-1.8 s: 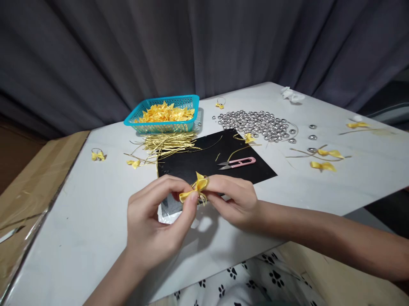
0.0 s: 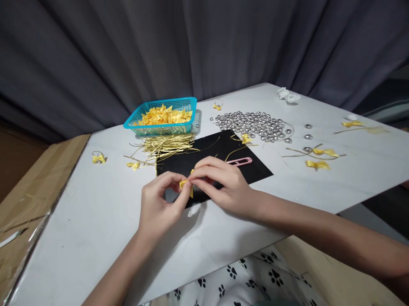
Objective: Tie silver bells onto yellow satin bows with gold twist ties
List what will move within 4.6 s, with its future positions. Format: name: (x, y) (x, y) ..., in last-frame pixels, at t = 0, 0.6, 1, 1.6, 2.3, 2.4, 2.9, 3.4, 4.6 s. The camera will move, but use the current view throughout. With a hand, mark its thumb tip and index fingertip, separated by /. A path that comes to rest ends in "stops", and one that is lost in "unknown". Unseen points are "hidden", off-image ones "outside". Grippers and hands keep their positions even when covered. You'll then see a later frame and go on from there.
yellow satin bow with gold twist tie and silver bell: (189, 184) (194, 181) (193, 180) (191, 176) (189, 171) (189, 171) (191, 172) stops
left hand: (189, 183)/(189, 188) (195, 181)/(193, 187) (194, 179)/(191, 184) (195, 174)/(192, 182) (190, 174)/(190, 178) (189, 173)/(188, 177) (190, 175)/(189, 178) (190, 174)/(190, 178) (191, 177)/(189, 180)
right hand: (197, 179)/(190, 182) (218, 159)/(212, 163) (212, 160)/(216, 164) (207, 155)/(207, 160) (204, 169)/(200, 173) (205, 169)/(201, 172) (200, 176)/(197, 178) (202, 177)/(199, 180) (200, 179)/(200, 182)

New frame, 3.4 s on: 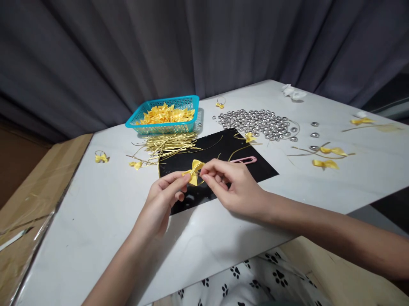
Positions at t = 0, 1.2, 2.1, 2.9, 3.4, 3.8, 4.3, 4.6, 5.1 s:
yellow satin bow with gold twist tie and silver bell: (194, 172) (194, 175) (196, 178) (196, 178) (199, 181) (201, 182) (193, 179) stops
left hand: (193, 174)/(193, 178) (195, 178)/(192, 180) (197, 182)/(194, 181) (197, 182)/(195, 184) (201, 184)/(199, 186) (202, 185)/(200, 191) (193, 184)/(191, 190) (191, 182)/(188, 187) (195, 180)/(192, 190)
right hand: (205, 177)/(202, 180) (204, 180)/(203, 182) (203, 189)/(202, 189) (203, 187)/(203, 189) (205, 188)/(204, 189) (205, 189)/(202, 190) (194, 185)/(196, 185) (197, 185)/(196, 183) (199, 185)/(196, 184)

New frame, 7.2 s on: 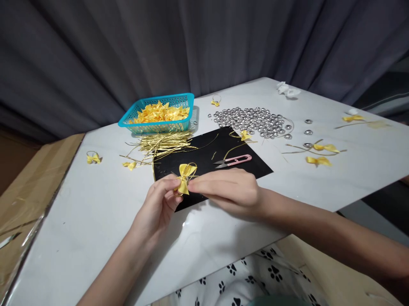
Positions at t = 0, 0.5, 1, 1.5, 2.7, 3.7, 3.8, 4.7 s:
yellow satin bow with gold twist tie and silver bell: (184, 178) (187, 181) (189, 184) (198, 186) (195, 179) (186, 172) (187, 174) (186, 171)
left hand: (183, 180)/(179, 183) (187, 183)/(181, 192) (194, 185)/(189, 193) (199, 190)/(195, 196) (194, 180)/(192, 189) (186, 173)/(186, 181) (189, 177)/(189, 183) (186, 174)/(186, 179)
right hand: (204, 190)/(191, 193) (202, 195)/(185, 200) (192, 180)/(193, 186) (200, 165)/(200, 170) (205, 146)/(205, 149) (198, 167)/(196, 170) (194, 172)/(192, 174) (188, 178)/(189, 180)

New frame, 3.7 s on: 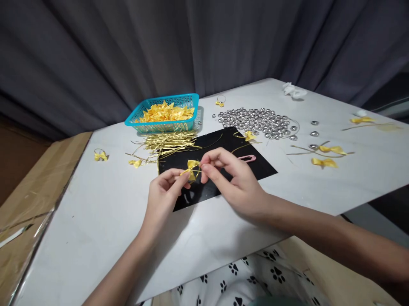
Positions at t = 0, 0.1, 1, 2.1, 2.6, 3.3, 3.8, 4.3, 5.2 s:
yellow satin bow with gold twist tie and silver bell: (191, 170) (193, 172) (191, 169) (189, 170) (182, 168) (187, 168) (192, 183) (195, 186) (199, 188)
left hand: (191, 171)/(191, 179) (194, 175)/(194, 181) (191, 172)/(191, 177) (191, 173)/(190, 175) (183, 168)/(181, 175) (189, 171)/(186, 175) (199, 185)/(192, 190) (202, 186)/(194, 190) (201, 185)/(200, 189)
right hand: (204, 165)/(202, 168) (200, 170)/(198, 172) (193, 176)/(194, 178) (193, 179)/(192, 179) (194, 178)/(192, 167) (199, 174)/(196, 176) (199, 179)/(197, 182) (198, 179)/(189, 183) (200, 180)/(198, 182)

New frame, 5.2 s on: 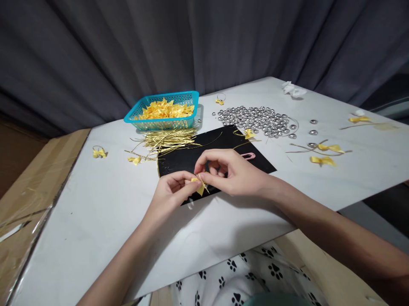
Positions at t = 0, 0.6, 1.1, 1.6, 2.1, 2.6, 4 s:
yellow satin bow with gold twist tie and silver bell: (199, 184) (196, 178) (189, 163) (190, 164) (183, 162) (191, 165) (195, 166)
left hand: (202, 181)/(200, 186) (196, 172)/(193, 185) (185, 163)/(183, 174) (185, 165)/(185, 172) (179, 162)/(179, 166) (187, 166)/(188, 170) (195, 171)/(194, 170)
right hand: (200, 176)/(198, 178) (202, 170)/(200, 171) (198, 170)/(198, 171) (197, 167)/(201, 172) (201, 174)/(197, 178) (194, 168)/(192, 173) (198, 173)/(199, 182)

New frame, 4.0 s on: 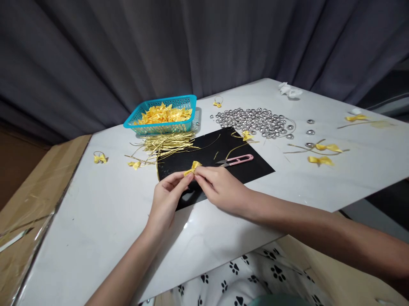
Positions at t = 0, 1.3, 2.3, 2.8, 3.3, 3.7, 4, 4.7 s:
yellow satin bow with gold twist tie and silver bell: (193, 169) (189, 170) (190, 171) (188, 169) (187, 168) (190, 169) (189, 166) (195, 154)
left hand: (194, 174)/(192, 174) (191, 174)/(192, 175) (191, 174)/(189, 175) (188, 171)/(186, 174) (187, 171)/(186, 176) (190, 173)/(189, 178) (188, 169)/(187, 175) (195, 157)/(195, 159)
right hand: (196, 176)/(198, 186) (198, 175)/(192, 174) (198, 176)/(192, 179) (198, 174)/(194, 176) (193, 179)/(195, 174) (196, 175)/(192, 177) (204, 149)/(204, 154) (196, 160)/(199, 159)

